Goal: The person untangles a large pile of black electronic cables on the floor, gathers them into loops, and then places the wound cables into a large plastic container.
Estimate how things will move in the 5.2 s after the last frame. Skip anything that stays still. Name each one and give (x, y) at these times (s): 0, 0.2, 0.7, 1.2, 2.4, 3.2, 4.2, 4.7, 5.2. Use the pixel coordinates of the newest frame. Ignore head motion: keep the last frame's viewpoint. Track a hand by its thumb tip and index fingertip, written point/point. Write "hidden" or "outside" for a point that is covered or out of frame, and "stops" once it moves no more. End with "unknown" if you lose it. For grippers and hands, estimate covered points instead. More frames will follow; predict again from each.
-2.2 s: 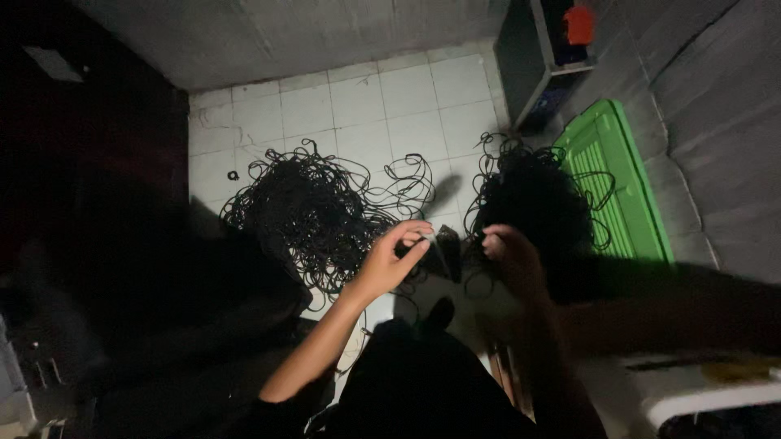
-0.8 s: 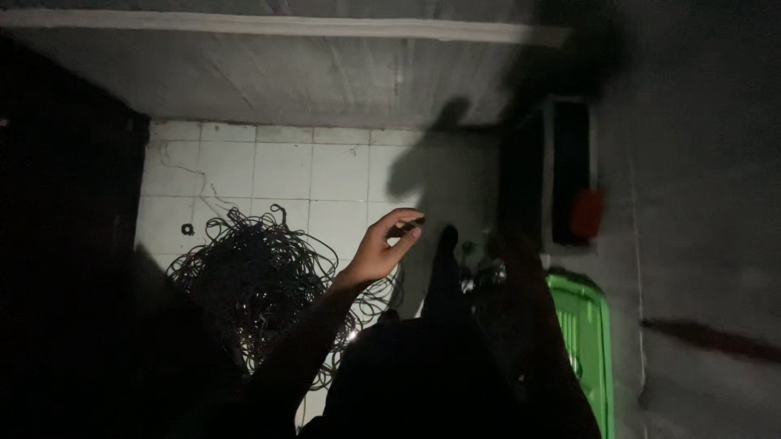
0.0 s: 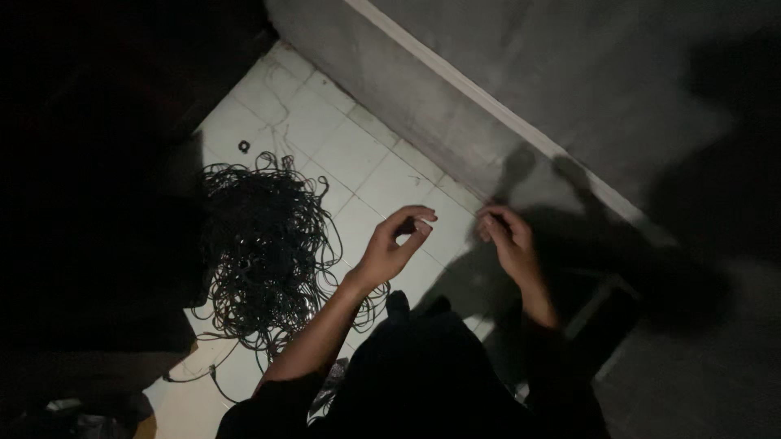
left hand: (427, 231)/(431, 216) (394, 227)/(397, 210) (385, 192)/(384, 178) (401, 134)/(393, 121) (163, 149)/(153, 143) (111, 166)/(103, 176) (197, 257)/(198, 262) (246, 242)/(247, 246) (270, 234)/(273, 236)
right hand: (489, 218)/(480, 214) (459, 211)/(451, 210) (445, 177)/(437, 179) (436, 101)/(429, 107) (196, 96)/(201, 106) (103, 111)/(106, 119) (173, 201)/(174, 205) (235, 241)/(232, 242) (226, 246)/(227, 250)

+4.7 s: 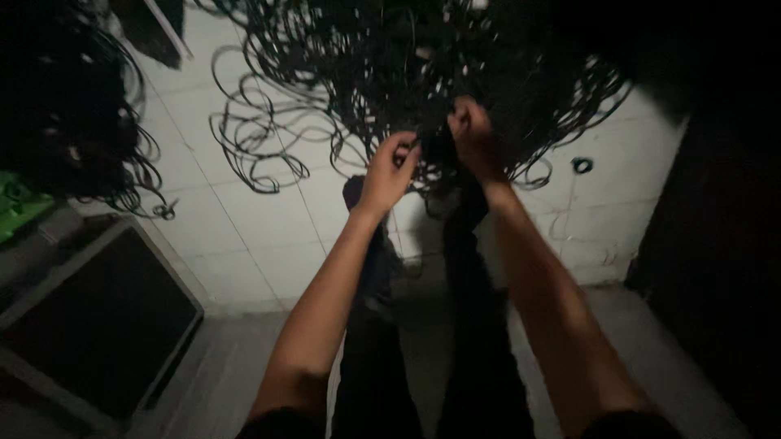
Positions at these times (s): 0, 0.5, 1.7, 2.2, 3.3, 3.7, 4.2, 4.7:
left hand: (417, 149)/(414, 137) (399, 189)/(398, 178) outside outside outside outside outside outside
right hand: (448, 107)/(454, 91) (455, 80)/(453, 63) outside outside outside outside outside outside

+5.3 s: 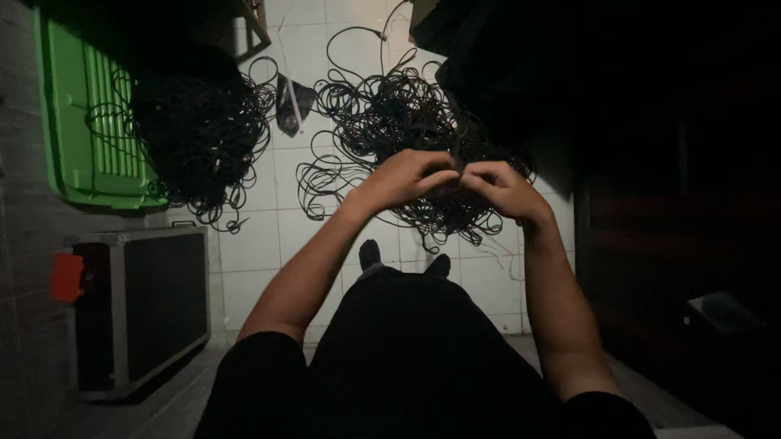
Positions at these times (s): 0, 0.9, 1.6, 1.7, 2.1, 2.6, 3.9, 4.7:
black cable: (460, 174) (462, 157) (456, 150) (449, 140) (435, 124) (471, 157) (479, 162) (422, 129)
left hand: (453, 175)/(450, 157) (457, 161)/(452, 150) (446, 151)/(446, 162) (431, 145)/(427, 156) (322, 119)/(315, 121) (455, 158)/(450, 156) (473, 165)/(462, 164) (374, 111)/(355, 135)
right hand: (462, 181)/(462, 189) (470, 161)/(472, 157) (463, 149)/(457, 142) (468, 146)/(464, 144) (552, 129)/(542, 140) (482, 163)/(481, 160) (484, 170)/(484, 162) (466, 150)/(466, 138)

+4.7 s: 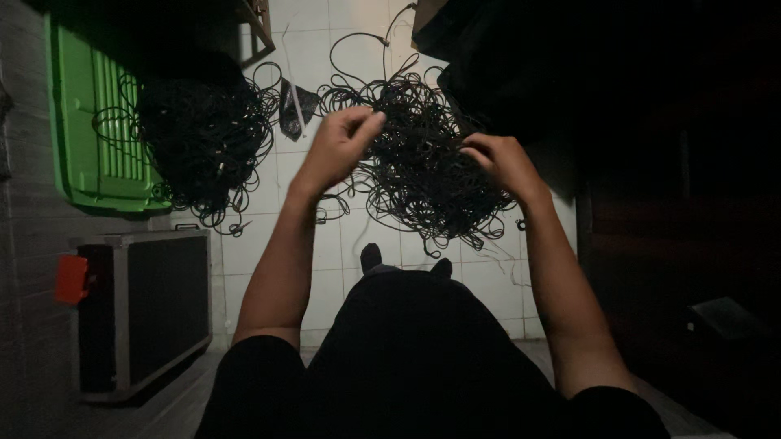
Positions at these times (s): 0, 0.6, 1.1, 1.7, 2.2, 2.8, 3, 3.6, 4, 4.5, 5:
black cable: (422, 134) (467, 149) (494, 137) (471, 149) (486, 166) (474, 205) (470, 190) (464, 197) (454, 173) (416, 155) (353, 145)
left hand: (374, 115)/(355, 139) (450, 158)/(451, 177) (400, 149)/(407, 147) (396, 159)/(404, 149) (439, 209)/(449, 197) (453, 210)/(458, 171) (443, 189)/(452, 181) (465, 215)/(465, 173) (434, 175)/(438, 166) (396, 153)/(405, 148) (286, 107)/(273, 77)
right hand: (466, 155)/(466, 144) (483, 140)/(482, 142) (580, 134)/(573, 144) (544, 147)/(539, 151) (539, 137)/(531, 143) (488, 207)/(487, 199) (486, 205)/(484, 194) (468, 206)/(462, 192) (463, 187)/(468, 167) (443, 184)/(431, 170) (441, 185)/(441, 187)

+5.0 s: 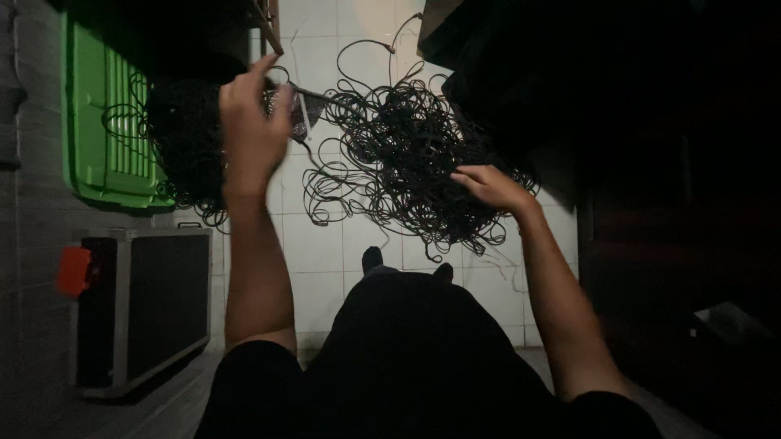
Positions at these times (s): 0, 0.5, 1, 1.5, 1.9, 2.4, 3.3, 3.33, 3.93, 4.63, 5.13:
black cable: (366, 134) (447, 151) (433, 148) (435, 148) (479, 173) (428, 144) (459, 150) (454, 143) (438, 175) (313, 116) (442, 241)
left hand: (304, 91)/(293, 62) (420, 127)/(416, 141) (383, 123)/(377, 113) (384, 110)/(369, 138) (473, 180)/(467, 168) (382, 116)/(371, 126) (427, 135)/(430, 130) (417, 126)/(421, 122) (433, 162)/(436, 176) (277, 71)/(296, 87) (445, 215)/(438, 248)
right hand: (450, 179)/(449, 182) (468, 176)/(469, 175) (477, 176)/(478, 181) (495, 182)/(496, 188) (491, 177)/(484, 173) (488, 183)/(487, 172) (484, 177)/(477, 182) (485, 177)/(478, 180) (449, 187)/(449, 181) (435, 225)/(435, 227) (526, 168)/(517, 167)

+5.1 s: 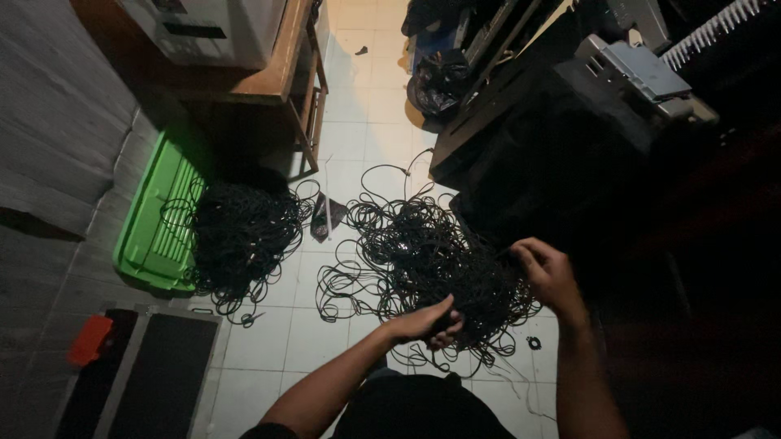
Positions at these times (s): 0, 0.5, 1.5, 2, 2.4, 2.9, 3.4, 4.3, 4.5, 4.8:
black cable: (447, 320) (367, 248) (405, 254) (455, 262) (450, 272) (365, 182) (448, 276) (354, 188) (414, 222) (456, 265)
left hand: (450, 297)/(443, 329) (344, 212)/(356, 227) (393, 216)/(403, 233) (453, 248)/(454, 273) (460, 254)/(459, 268) (380, 166)/(389, 179) (459, 250)/(462, 269) (379, 178)/(375, 187) (425, 226)/(409, 246) (459, 268)/(458, 276)
right hand: (517, 253)/(509, 254) (451, 305)/(449, 318) (452, 290)/(452, 303) (480, 273)/(475, 273) (474, 254)/(467, 265) (456, 290)/(453, 292) (479, 239)/(473, 242) (449, 287)/(447, 289) (487, 255)/(480, 254) (482, 239)/(475, 242)

